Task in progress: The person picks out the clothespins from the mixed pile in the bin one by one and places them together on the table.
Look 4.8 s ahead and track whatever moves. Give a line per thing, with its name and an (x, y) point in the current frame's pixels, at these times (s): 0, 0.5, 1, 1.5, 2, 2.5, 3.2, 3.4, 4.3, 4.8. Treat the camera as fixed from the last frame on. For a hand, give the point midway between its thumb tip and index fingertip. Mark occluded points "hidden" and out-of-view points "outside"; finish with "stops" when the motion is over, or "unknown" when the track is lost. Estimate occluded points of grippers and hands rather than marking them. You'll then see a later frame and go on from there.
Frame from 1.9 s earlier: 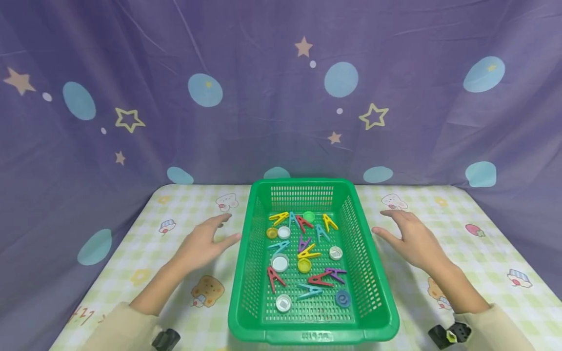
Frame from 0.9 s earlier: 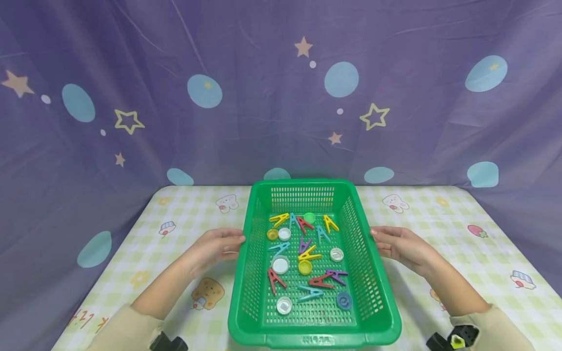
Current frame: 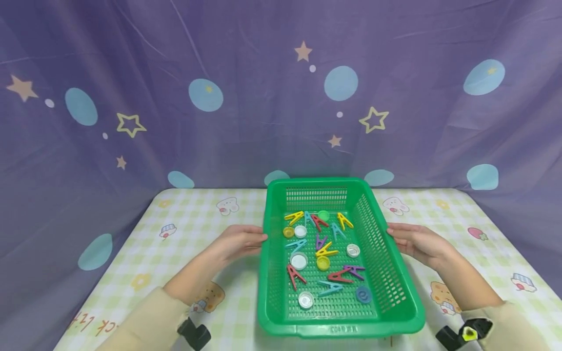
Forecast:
left hand: (260, 235) (261, 236) (262, 234) (261, 235) (260, 235) (262, 237) (261, 237) (257, 232) (251, 212) (264, 208)

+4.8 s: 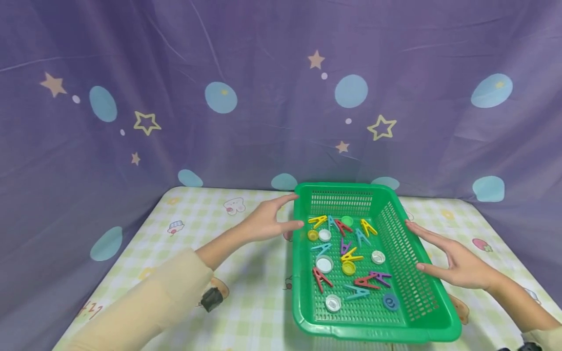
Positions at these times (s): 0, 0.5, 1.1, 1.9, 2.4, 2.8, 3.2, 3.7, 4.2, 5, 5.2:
red clothespin: (365, 282) (365, 282) (365, 282) (365, 282) (366, 283) (367, 272) (361, 252) (353, 233) (350, 225) (316, 219) (306, 218)
left hand: (295, 208) (319, 208) (357, 220) (363, 275) (362, 281) (362, 268) (358, 249) (349, 236) (342, 226) (309, 217) (296, 215)

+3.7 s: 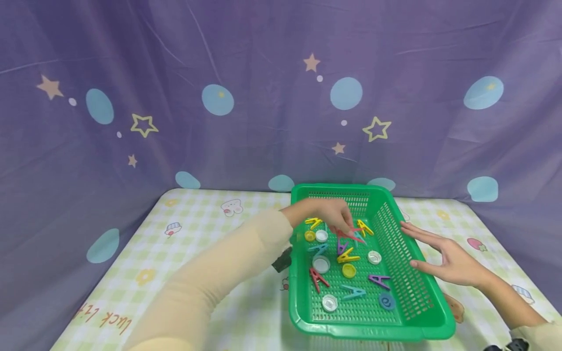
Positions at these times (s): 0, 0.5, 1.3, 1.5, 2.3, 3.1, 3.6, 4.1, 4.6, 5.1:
red clothespin: (349, 233) (346, 226) (312, 220) (302, 219) (268, 231) (271, 238) (273, 233) stops
left hand: (344, 237) (338, 227) (305, 218) (292, 216) (261, 230) (265, 236) (267, 229) stops

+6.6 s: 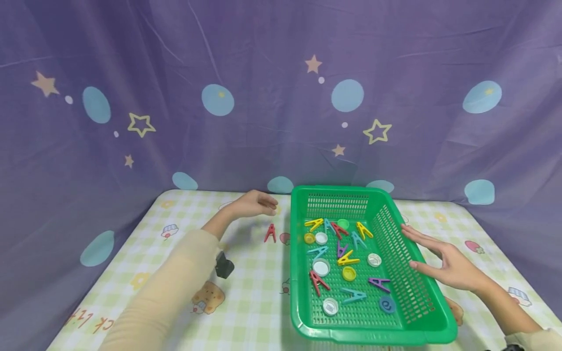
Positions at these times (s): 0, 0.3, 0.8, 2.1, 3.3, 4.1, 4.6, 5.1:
light blue clothespin: (355, 295) (355, 295) (355, 295) (355, 295) (354, 296) (353, 287) (359, 262) (337, 235)
left hand: (270, 208) (277, 210) (290, 207) (359, 248) (355, 297) (357, 288) (355, 261) (335, 232)

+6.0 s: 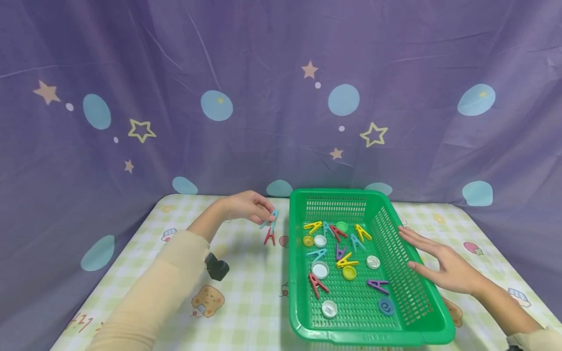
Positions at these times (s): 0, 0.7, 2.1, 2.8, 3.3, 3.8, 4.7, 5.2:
light blue clothespin: (270, 220) (256, 228) (253, 234) stops
left hand: (268, 218) (253, 225) (248, 229) (248, 230) (247, 229) (254, 213) (322, 204) (330, 234)

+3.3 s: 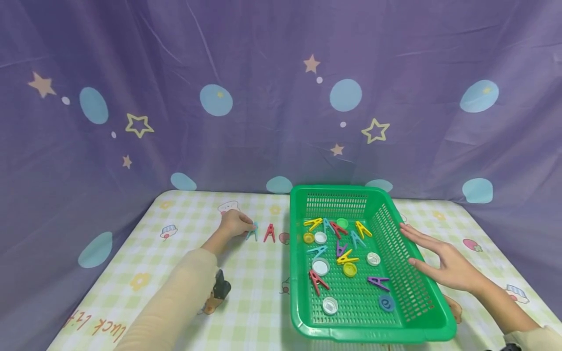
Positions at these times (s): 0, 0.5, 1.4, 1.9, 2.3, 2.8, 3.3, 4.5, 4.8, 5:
light blue clothespin: (317, 252) (317, 252) (317, 252) (317, 252) (324, 250) hidden hidden (315, 222) (300, 217) (290, 217)
left hand: (247, 226) (254, 210) (323, 201) (331, 232) (322, 243) (329, 234) (325, 240) (314, 219) (299, 213) (288, 213)

